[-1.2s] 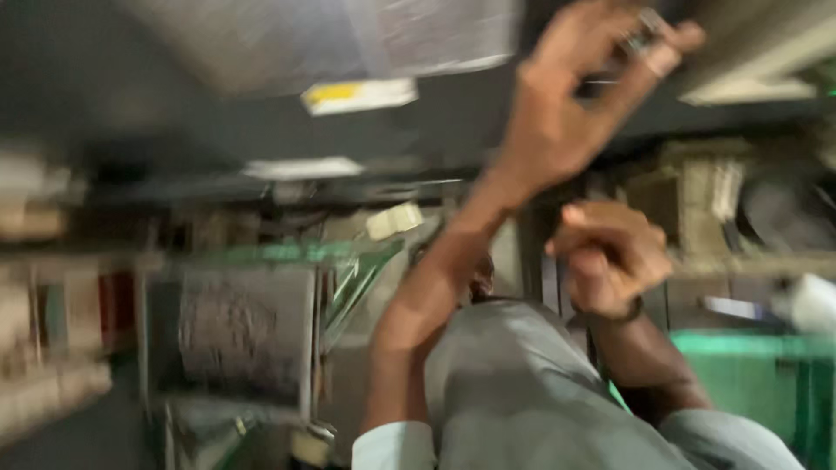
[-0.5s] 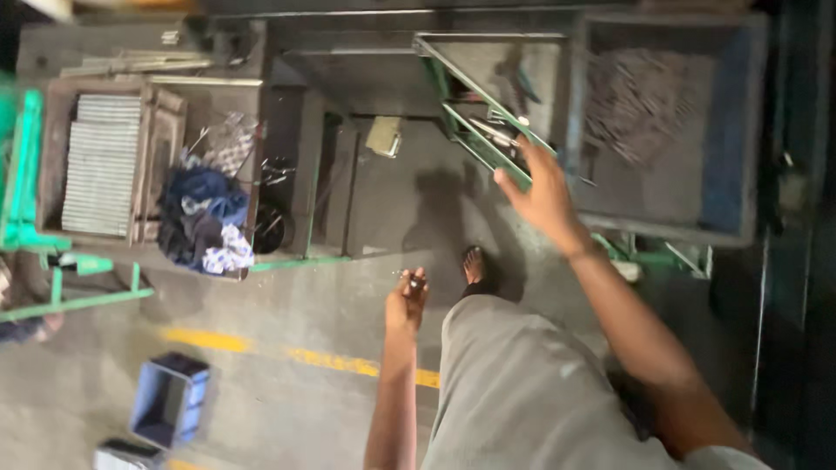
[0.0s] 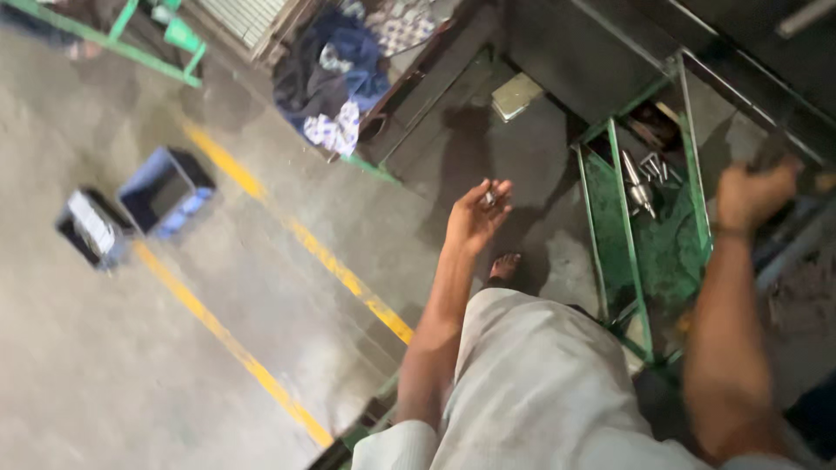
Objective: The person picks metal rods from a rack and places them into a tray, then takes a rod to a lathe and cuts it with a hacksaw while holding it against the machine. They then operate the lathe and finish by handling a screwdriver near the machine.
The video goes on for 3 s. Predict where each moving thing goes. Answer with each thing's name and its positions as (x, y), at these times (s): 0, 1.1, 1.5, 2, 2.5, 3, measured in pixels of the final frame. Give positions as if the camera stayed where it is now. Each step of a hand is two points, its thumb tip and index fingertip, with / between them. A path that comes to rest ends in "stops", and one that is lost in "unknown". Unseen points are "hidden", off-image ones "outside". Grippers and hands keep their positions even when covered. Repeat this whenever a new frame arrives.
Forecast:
small metal rod piece: (490, 198) (440, 240) (444, 253) (456, 277) (441, 284) (441, 186)
dark-handled screwdriver: hidden (532, 273) (531, 281) (522, 284) (509, 283) (535, 234)
left hand: (484, 181)/(494, 180) (426, 236)/(437, 232) (448, 261)/(442, 251) (452, 288)/(450, 275) (440, 287)/(437, 276) (443, 179)/(447, 180)
right hand: (732, 156)/(755, 139) (538, 291)/(547, 283) (534, 299)/(541, 287) (530, 297)/(541, 297) (519, 295)/(524, 293) (539, 256)/(543, 260)

